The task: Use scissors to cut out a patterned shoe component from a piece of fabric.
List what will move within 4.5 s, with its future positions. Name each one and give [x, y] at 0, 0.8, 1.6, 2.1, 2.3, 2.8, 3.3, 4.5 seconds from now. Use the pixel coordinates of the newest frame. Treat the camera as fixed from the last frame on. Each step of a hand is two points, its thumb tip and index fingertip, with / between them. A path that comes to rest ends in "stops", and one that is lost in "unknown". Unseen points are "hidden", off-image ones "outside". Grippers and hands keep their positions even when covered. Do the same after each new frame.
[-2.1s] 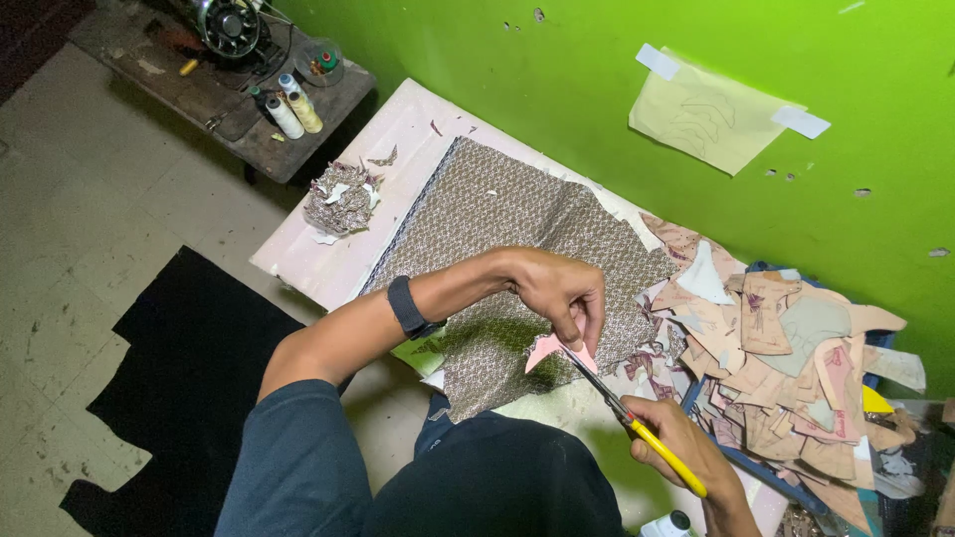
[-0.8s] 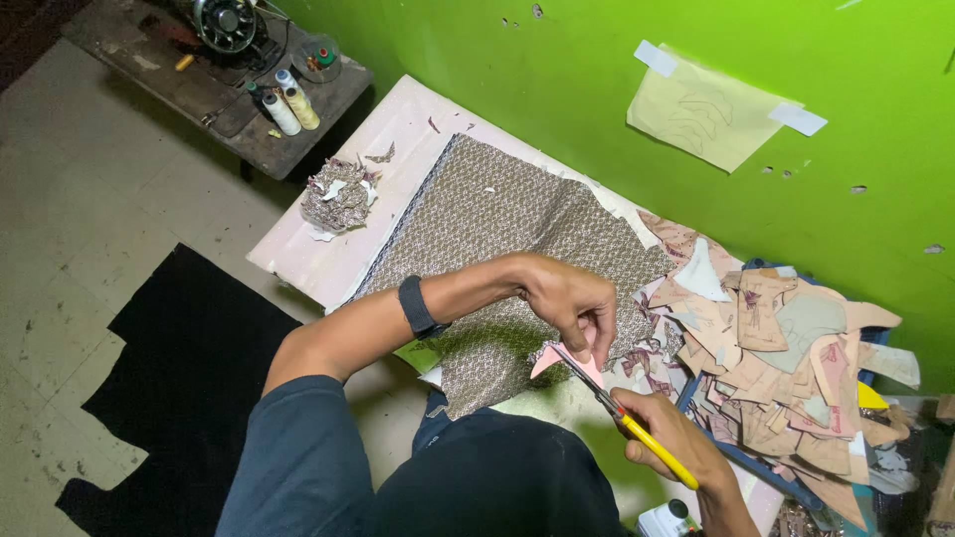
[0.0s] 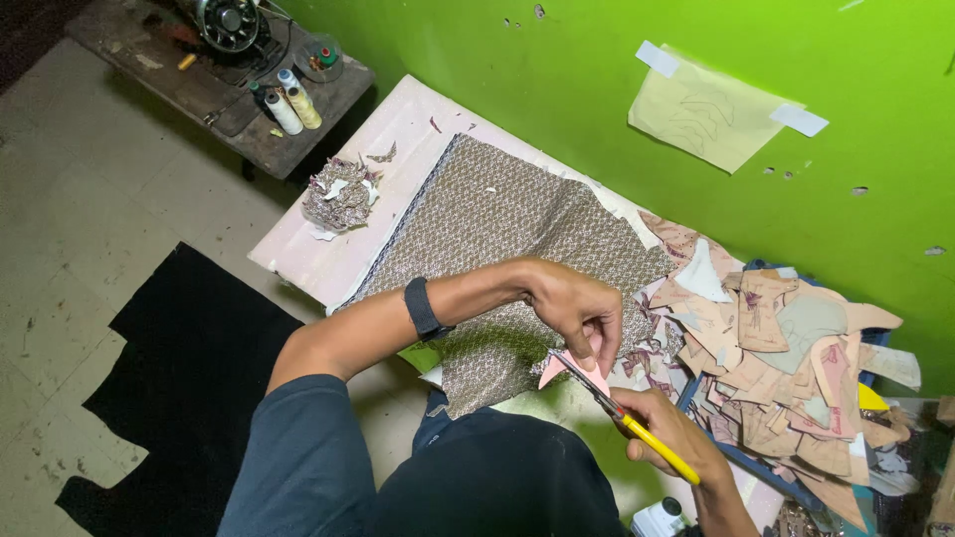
scissors with red and yellow handles: [619, 413] [649, 402] [649, 331] [659, 328] [657, 333] [646, 390] [643, 388] [628, 398]
small pink template: [570, 367] [568, 256] [596, 321] [586, 320] [579, 317] [570, 309] [573, 314] [559, 303]
brown patterned fabric sheet: [515, 246] [543, 256] stops
left hand: [583, 372]/[603, 375] [569, 245]/[582, 228] [600, 337]/[596, 311] [591, 327]/[586, 291] [585, 320]/[585, 303] [578, 312]/[576, 292] [579, 317]/[574, 302] [569, 307]/[566, 293]
right hand: [634, 452]/[631, 428] [653, 447]/[650, 419] [597, 341]/[612, 335] [608, 336]/[630, 334] [608, 340]/[626, 333] [625, 407]/[645, 390] [622, 404]/[640, 390] [616, 417]/[632, 410]

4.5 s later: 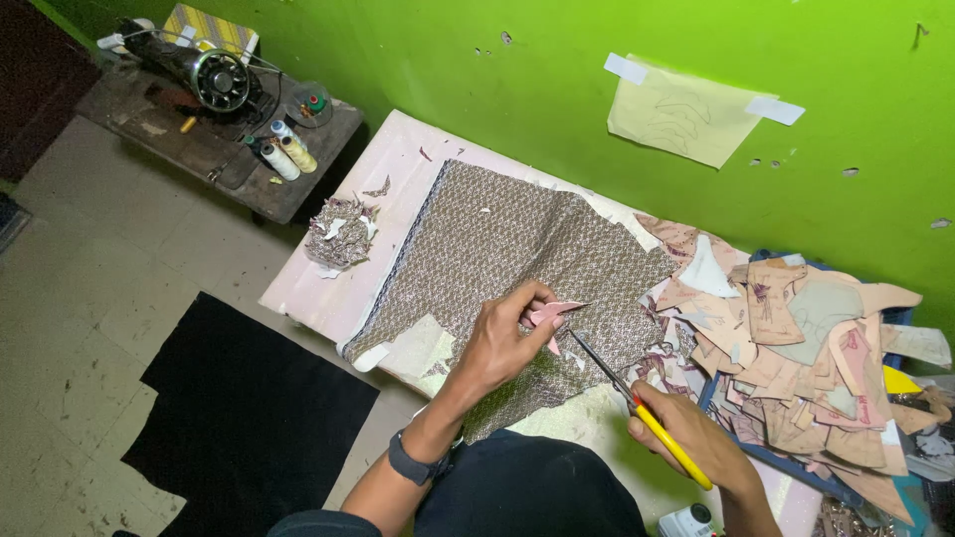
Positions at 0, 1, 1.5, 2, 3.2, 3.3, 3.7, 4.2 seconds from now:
scissors with red and yellow handles: [634, 403] [616, 387] [623, 374] [642, 377] [616, 403] [614, 407] [599, 394] [609, 383]
small pink template: [548, 316] [564, 327] [562, 325] [551, 319] [539, 308] [537, 308] [533, 311] [534, 318]
right hand: [623, 424]/[641, 415] [588, 406]/[620, 378] [587, 395]/[632, 365] [618, 392]/[646, 380] [611, 423]/[612, 423] [603, 427]/[608, 416] [573, 410]/[607, 390] [581, 406]/[623, 382]

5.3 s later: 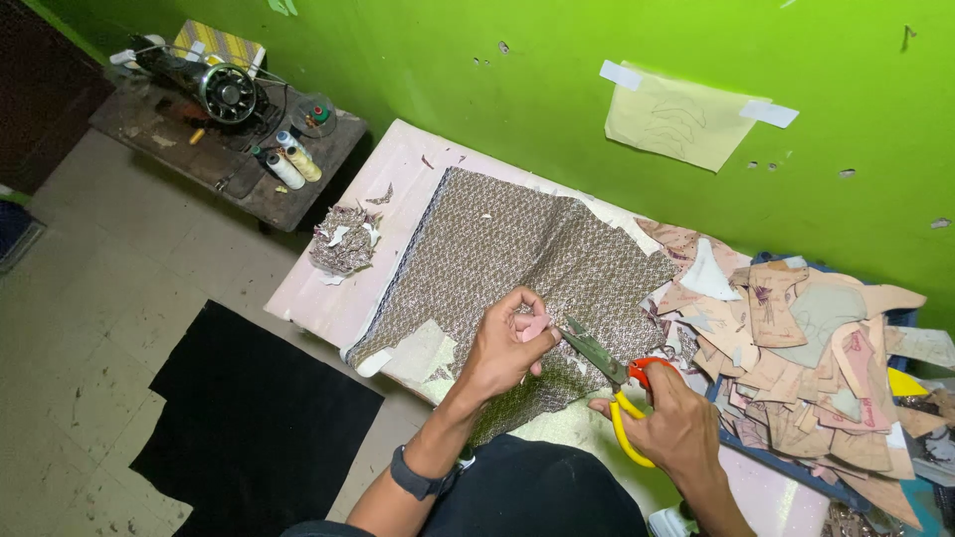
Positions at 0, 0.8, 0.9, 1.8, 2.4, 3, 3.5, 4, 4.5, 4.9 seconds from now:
scissors with red and yellow handles: [624, 380] [626, 376] [626, 375] [618, 380] [617, 384] [625, 387] [608, 408] [600, 410] stops
small pink template: [531, 325] [524, 324] [526, 326] [533, 327] [533, 330] [523, 330] [525, 355] hidden hidden hidden
small patterned fabric cutout: hidden hidden hidden hidden hidden [533, 327] [536, 353] [491, 375] [411, 391] [307, 403]
left hand: [556, 332]/[544, 322] [546, 322]/[537, 305] [551, 330]/[534, 302] [549, 329]/[530, 306] [551, 333]/[529, 305] [543, 333]/[539, 320] [545, 361]/[542, 359] [505, 375]/[501, 375] [401, 403]/[402, 399] [279, 402]/[287, 398]
right hand: [594, 407]/[645, 384] [600, 394]/[648, 381] [597, 397]/[649, 385] [584, 406]/[636, 380] [585, 413]/[633, 397] [622, 406]/[648, 397] [614, 433]/[631, 423] [558, 409]/[563, 404] [433, 403]/[435, 399] [332, 406]/[340, 403]

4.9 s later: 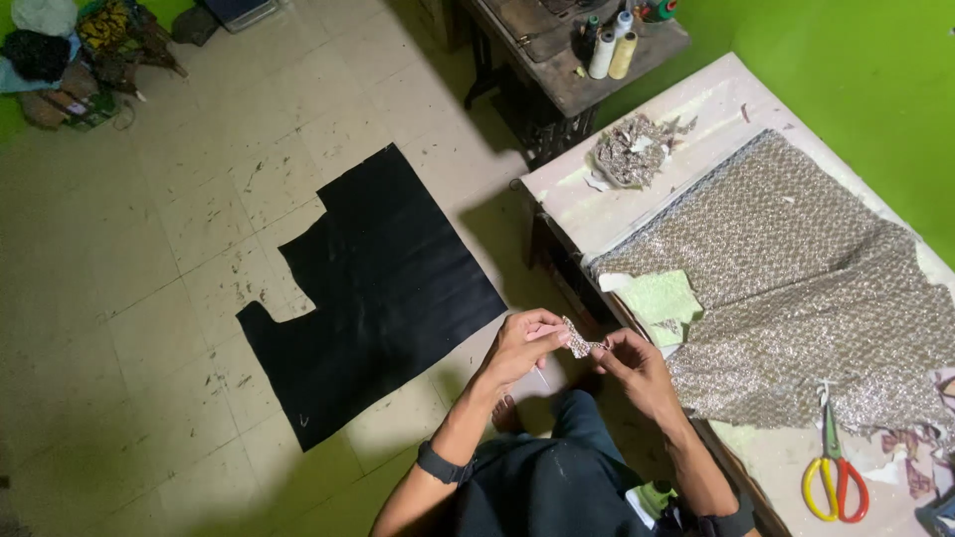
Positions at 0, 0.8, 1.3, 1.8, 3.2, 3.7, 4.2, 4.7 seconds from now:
small pink template: hidden hidden hidden hidden [585, 275] [641, 438] [705, 452] hidden
brown patterned fabric sheet: [783, 291] [783, 291] [783, 291] [783, 291] [783, 291] [783, 291] [713, 273] [705, 276]
small patterned fabric cutout: [579, 342] [537, 221] [543, 143] [558, 144] hidden hidden hidden hidden
left hand: [566, 334]/[566, 332] [518, 215]/[519, 215] [529, 137]/[531, 137] [548, 144]/[548, 144] [602, 267]/[602, 276] [641, 371]/[636, 376] [673, 360]/[671, 364] [706, 342]/[700, 335]
right hand: [596, 352]/[600, 351] [556, 227]/[562, 223] [557, 148]/[562, 149] [567, 146]/[572, 152] [584, 282]/[587, 281] [639, 459]/[643, 454] [709, 469]/[719, 466] [784, 446]/[773, 436]

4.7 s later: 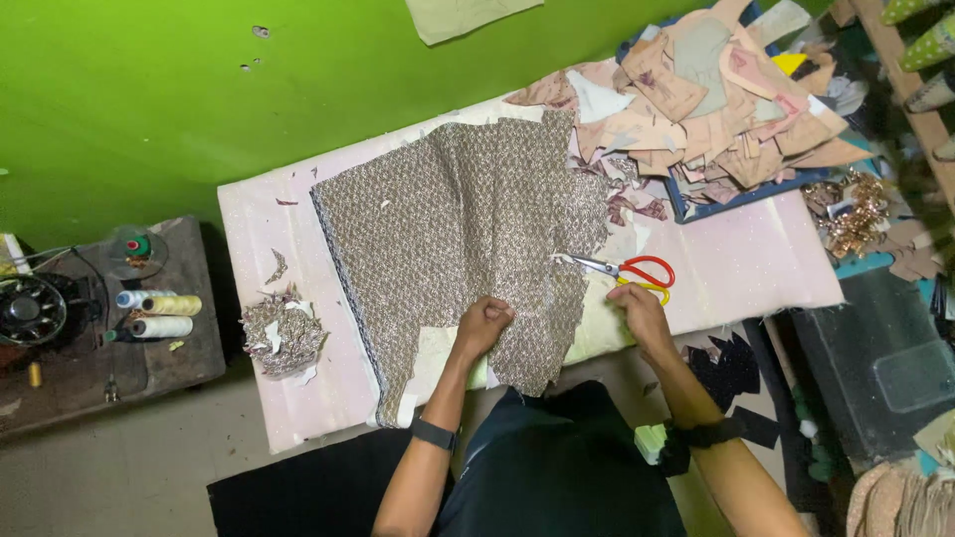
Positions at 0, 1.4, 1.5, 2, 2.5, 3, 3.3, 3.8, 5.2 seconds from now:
brown patterned fabric sheet: [466, 246] [467, 240] [469, 239] [482, 215] [479, 232] [468, 243] [478, 247] [477, 241] [426, 226]
left hand: [512, 313]/[504, 309] [504, 260]/[503, 269] [506, 248]/[502, 258] [484, 162]/[492, 152] [479, 321]/[474, 286] [513, 308]/[505, 277] [517, 305]/[495, 281] [440, 276]/[442, 268] [464, 289]/[463, 257]
right hand: [619, 300]/[609, 299] [611, 242]/[628, 241] [590, 248]/[610, 237] [596, 138]/[603, 139] [580, 272]/[615, 258] [571, 279]/[577, 278] [575, 263]/[575, 256] [599, 236]/[601, 224] [512, 222]/[503, 254]

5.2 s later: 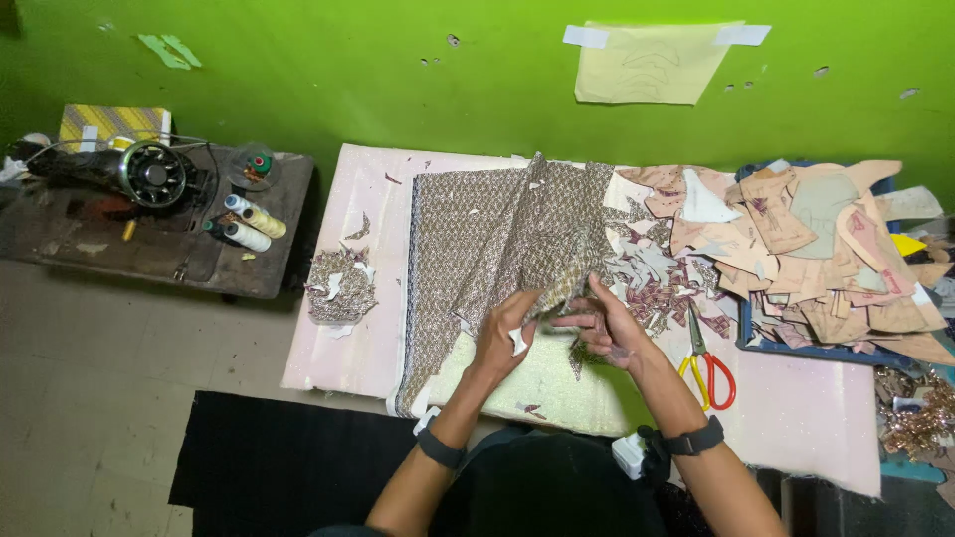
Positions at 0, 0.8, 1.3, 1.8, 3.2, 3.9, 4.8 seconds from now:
brown patterned fabric sheet: [507, 251] [508, 279] [525, 282] [532, 275] [527, 268] [524, 259] [523, 260]
left hand: [527, 316]/[539, 289] [561, 394]/[560, 406] [553, 382]/[578, 353] [538, 317]/[556, 309] [575, 322]/[591, 318] [556, 306]/[576, 309] [546, 306]/[568, 314]
right hand: [593, 279]/[572, 303] [582, 280]/[583, 275] [661, 249]/[665, 240] [708, 329]/[716, 316] [612, 337]/[610, 306] [586, 343]/[596, 329] [585, 334]/[598, 312]

